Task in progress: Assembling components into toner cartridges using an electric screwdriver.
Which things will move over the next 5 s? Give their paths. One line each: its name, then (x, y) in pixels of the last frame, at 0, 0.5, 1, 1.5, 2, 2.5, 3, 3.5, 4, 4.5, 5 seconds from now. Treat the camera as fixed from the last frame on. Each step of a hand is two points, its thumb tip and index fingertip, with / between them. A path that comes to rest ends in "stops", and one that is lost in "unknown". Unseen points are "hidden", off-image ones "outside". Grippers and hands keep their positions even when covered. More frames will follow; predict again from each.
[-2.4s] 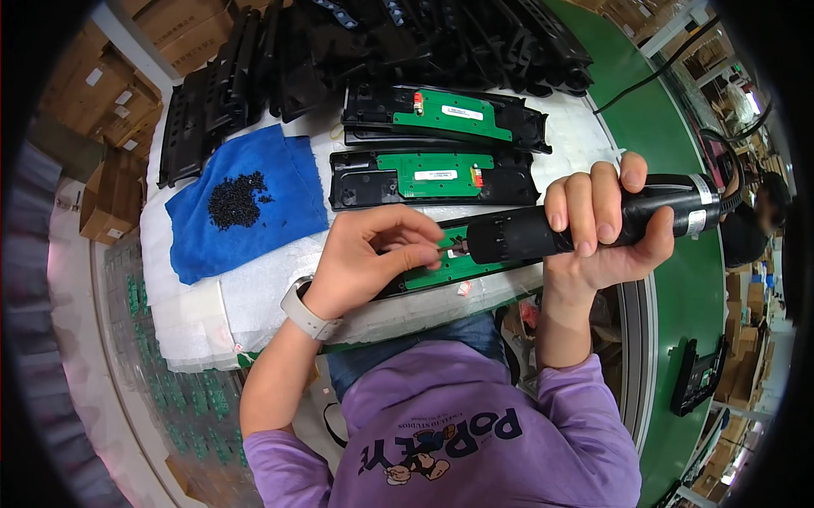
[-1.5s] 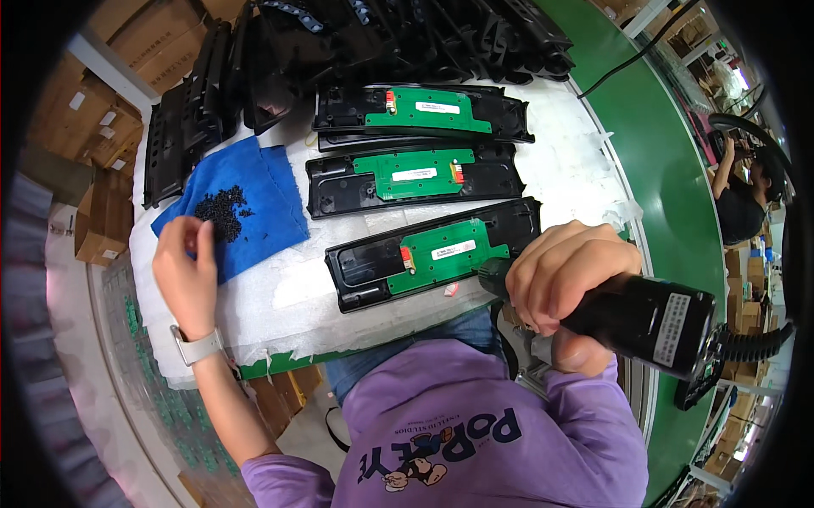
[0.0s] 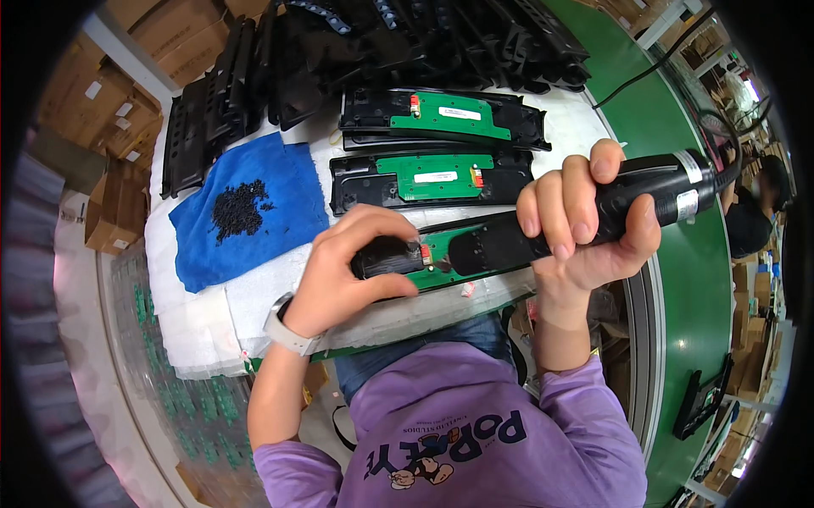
black electric screwdriver: (579, 218) (623, 233) (604, 255) (636, 214) (625, 192) (623, 198) (621, 203) (608, 198) (640, 162) (604, 144) (632, 176)
left hand: (412, 263)/(408, 237) (226, 220)/(217, 219) (302, 198)/(302, 197) (371, 199)/(391, 201) (378, 209)/(396, 207) (401, 235)/(410, 220) (410, 242)/(418, 229) (410, 245)/(417, 229) (400, 229)/(402, 222) (405, 232)/(404, 225) (399, 224)/(403, 225)
right hand: (662, 207)/(609, 161) (628, 266)/(600, 212) (528, 295)/(547, 248) (701, 245)/(657, 182) (722, 210)/(677, 131) (716, 218)/(670, 149) (692, 238)/(634, 155) (680, 210)/(631, 144) (610, 164)/(587, 143) (540, 158)/(547, 166) (644, 178)/(607, 138)

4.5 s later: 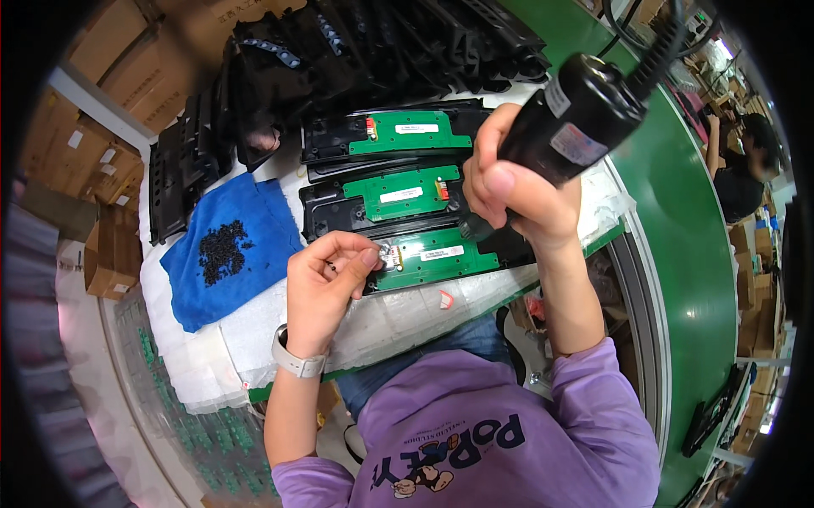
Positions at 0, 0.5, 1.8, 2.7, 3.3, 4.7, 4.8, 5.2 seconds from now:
black electric screwdriver: (553, 140) (582, 176) (449, 254) (420, 285) (425, 241) (631, 215) (634, 222) (637, 220)
left hand: (376, 255)/(375, 248) (368, 249)/(373, 248) (328, 236)/(330, 229) (340, 249)/(338, 231) (361, 253)/(371, 242) (240, 255)/(230, 235) (243, 251)/(233, 227) (393, 295)/(385, 254)
right hand: (483, 169)/(496, 174) (596, 171)/(549, 134) (394, 310)/(396, 233) (400, 324)/(392, 258) (597, 191)/(519, 143) (638, 232)/(594, 179) (632, 245)/(595, 191) (608, 256)/(588, 202)

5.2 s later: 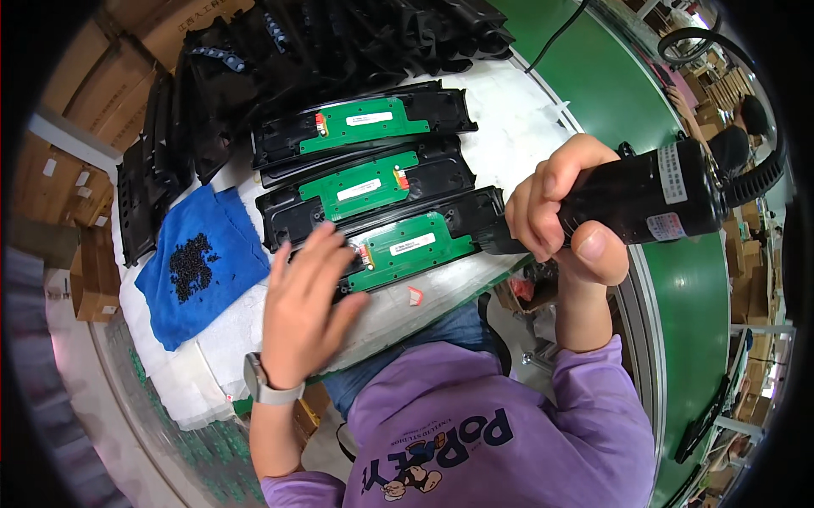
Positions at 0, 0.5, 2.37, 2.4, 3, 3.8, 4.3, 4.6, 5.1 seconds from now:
black electric screwdriver: (610, 203) (595, 205) hidden hidden (550, 139) stops
black panel with green circuit board: (398, 246) (400, 245) (367, 215) (370, 213) (347, 221) (371, 275) (635, 182) (665, 164) (664, 166)
black panel with green circuit board: (362, 189) (362, 189) hidden hidden hidden (363, 289) (620, 182) (660, 170) (662, 173)
black panel with green circuit board: (360, 122) (360, 122) (389, 145) (396, 143) (383, 231) (370, 254) (662, 175) (671, 156) (665, 155)
left hand: (359, 295)/(347, 254) (378, 297)/(370, 255) (418, 266)/(435, 251) (418, 266)/(436, 251) (404, 246)/(430, 231) (316, 221)/(364, 262) outside outside (275, 295)/(267, 253)
right hand: (580, 244)/(554, 182) (520, 253)/(524, 207) (435, 150)/(416, 127) (443, 147)/(421, 124) (443, 221)/(408, 156) (413, 251)/(398, 173) (674, 202)/(651, 186) (678, 148)/(680, 147) (652, 143)/(665, 131)

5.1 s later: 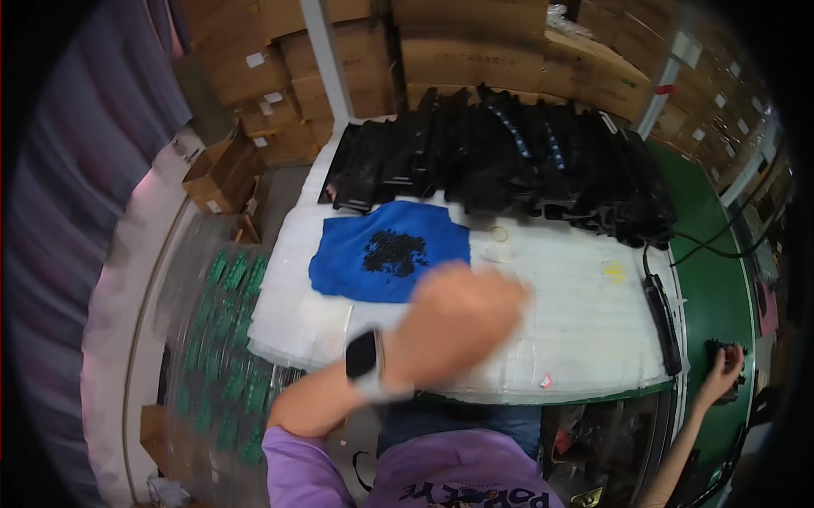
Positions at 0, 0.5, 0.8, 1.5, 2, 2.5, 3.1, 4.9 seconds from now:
black panel with green circuit board: (725, 371) (730, 394) stops
black panel with green circuit board: (721, 376) (727, 397) stops
black panel with green circuit board: (729, 363) (735, 384) stops
black panel with blue button strip: hidden (418, 138) (422, 135) (419, 171) (531, 288) (558, 268) (551, 267) (551, 267)
black panel with blue button strip: hidden (408, 136) (414, 132) (404, 163) (534, 303) (554, 298) (549, 310) (549, 310)
black panel with blue button strip: hidden (400, 135) (406, 130) (388, 155) (549, 322) (564, 331) (549, 369) (540, 363)
left hand: (503, 321)/(516, 293) (434, 177)/(424, 132) (423, 176)/(416, 145) (374, 224)/(351, 195) (462, 348)/(469, 309) (498, 365)/(508, 299) outside outside
right hand: (725, 352)/(737, 344) (640, 333)/(648, 320) (638, 329)/(644, 321) (639, 332)/(643, 326) (599, 343)/(623, 301) (586, 355)/(595, 338) (558, 406)/(576, 383) (550, 395)/(566, 380)

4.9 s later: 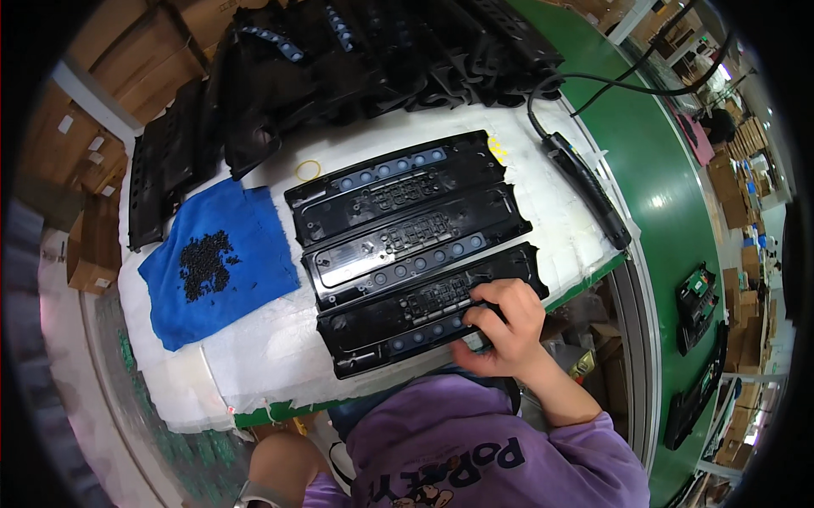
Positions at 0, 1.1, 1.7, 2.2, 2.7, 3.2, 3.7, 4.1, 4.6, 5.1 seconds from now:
black panel with blue button strip: (430, 312) (428, 293) stops
clear plastic tray: hidden hidden (187, 444) (187, 444) outside outside (320, 504) (314, 453) (316, 445) (316, 445)
right hand: (466, 337)/(476, 318) (469, 325)/(481, 302) (353, 390)/(345, 382) (281, 399)/(269, 392) (273, 390)/(267, 381) (275, 387)/(263, 385) (271, 382)/(261, 381) (265, 381)/(257, 378) (271, 377)/(265, 373) (266, 392)/(257, 392)

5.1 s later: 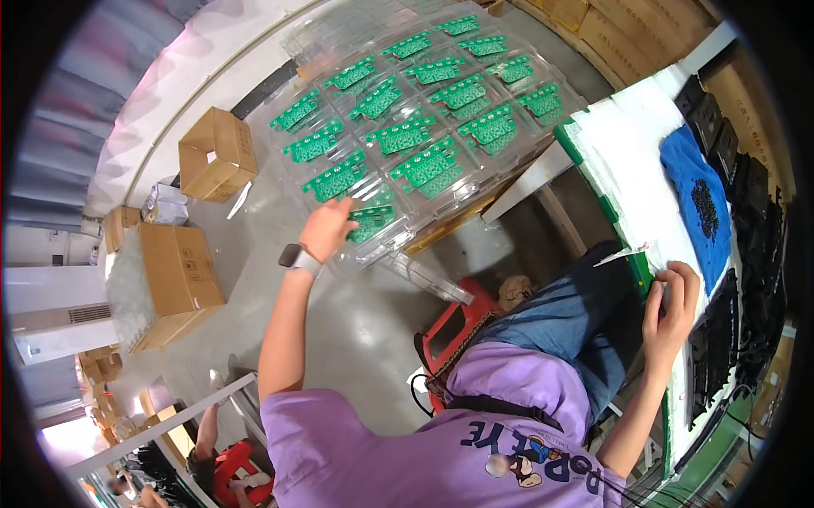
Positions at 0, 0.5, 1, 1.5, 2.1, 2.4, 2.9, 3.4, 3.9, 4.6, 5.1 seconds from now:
green circuit board: (366, 220) (344, 175) (310, 141) (302, 130) (710, 339) (723, 405) (739, 333) (737, 320) (736, 321) (739, 320) (752, 326)
bunch of green circuit boards: (334, 177) (343, 169) (309, 134) (307, 122) (737, 347) (753, 406) (772, 327) (774, 305) (773, 304) (773, 305) (773, 314)
left hand: (352, 227)/(346, 206) (332, 189)/(326, 172) (293, 156)/(290, 140) (283, 149)/(279, 134) (671, 313)/(685, 286) (709, 394)/(714, 372) (739, 304)/(733, 300) (732, 292)/(726, 283) (730, 291)/(726, 283) (729, 292)/(725, 285) (742, 293)/(731, 282)
right hand: (664, 283)/(667, 277) (659, 286)/(664, 278) (657, 286)/(662, 278) (642, 281)/(653, 274) (691, 357)/(707, 337) (707, 415)/(711, 414) (720, 358)/(723, 359) (719, 345)/(729, 335) (719, 348)/(722, 349) (724, 343)/(728, 339) (736, 334)/(743, 322)

